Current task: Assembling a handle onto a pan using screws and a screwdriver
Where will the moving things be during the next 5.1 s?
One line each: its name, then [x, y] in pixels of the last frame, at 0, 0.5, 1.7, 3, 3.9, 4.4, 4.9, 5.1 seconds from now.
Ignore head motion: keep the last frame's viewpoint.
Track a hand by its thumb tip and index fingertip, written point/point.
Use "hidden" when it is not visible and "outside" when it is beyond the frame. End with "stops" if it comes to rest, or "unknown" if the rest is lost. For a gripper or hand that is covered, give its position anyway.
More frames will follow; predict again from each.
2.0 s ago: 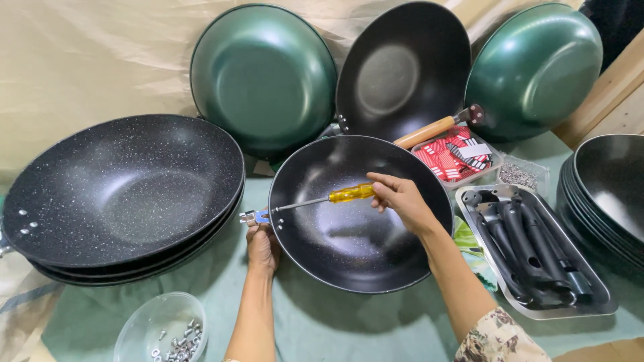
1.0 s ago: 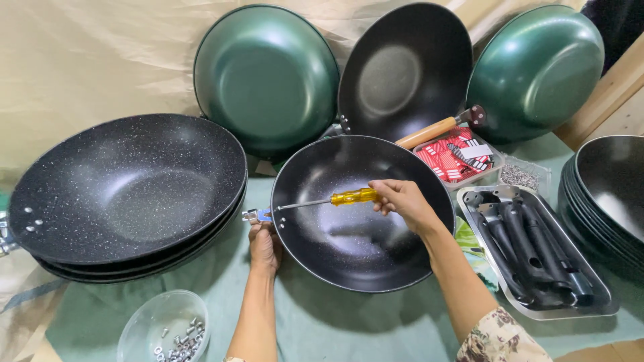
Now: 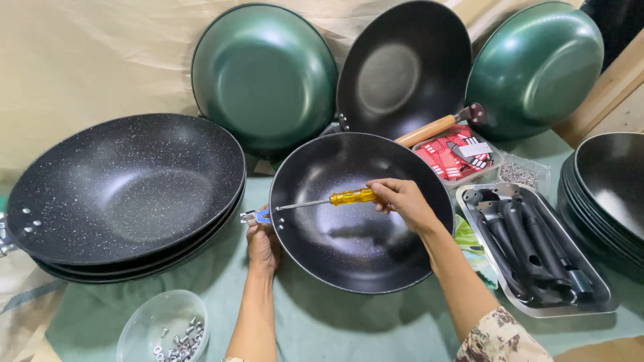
left hand: [274, 211]/[273, 213] [273, 213]/[272, 219] [277, 222]/[274, 219] stops
right hand: [374, 187]/[370, 184] [375, 191]/[371, 177] [379, 196]/[376, 189] [381, 196]/[376, 186] [380, 196]/[376, 188] [379, 196]/[376, 191] [379, 196]/[377, 188] [378, 196]/[377, 195]

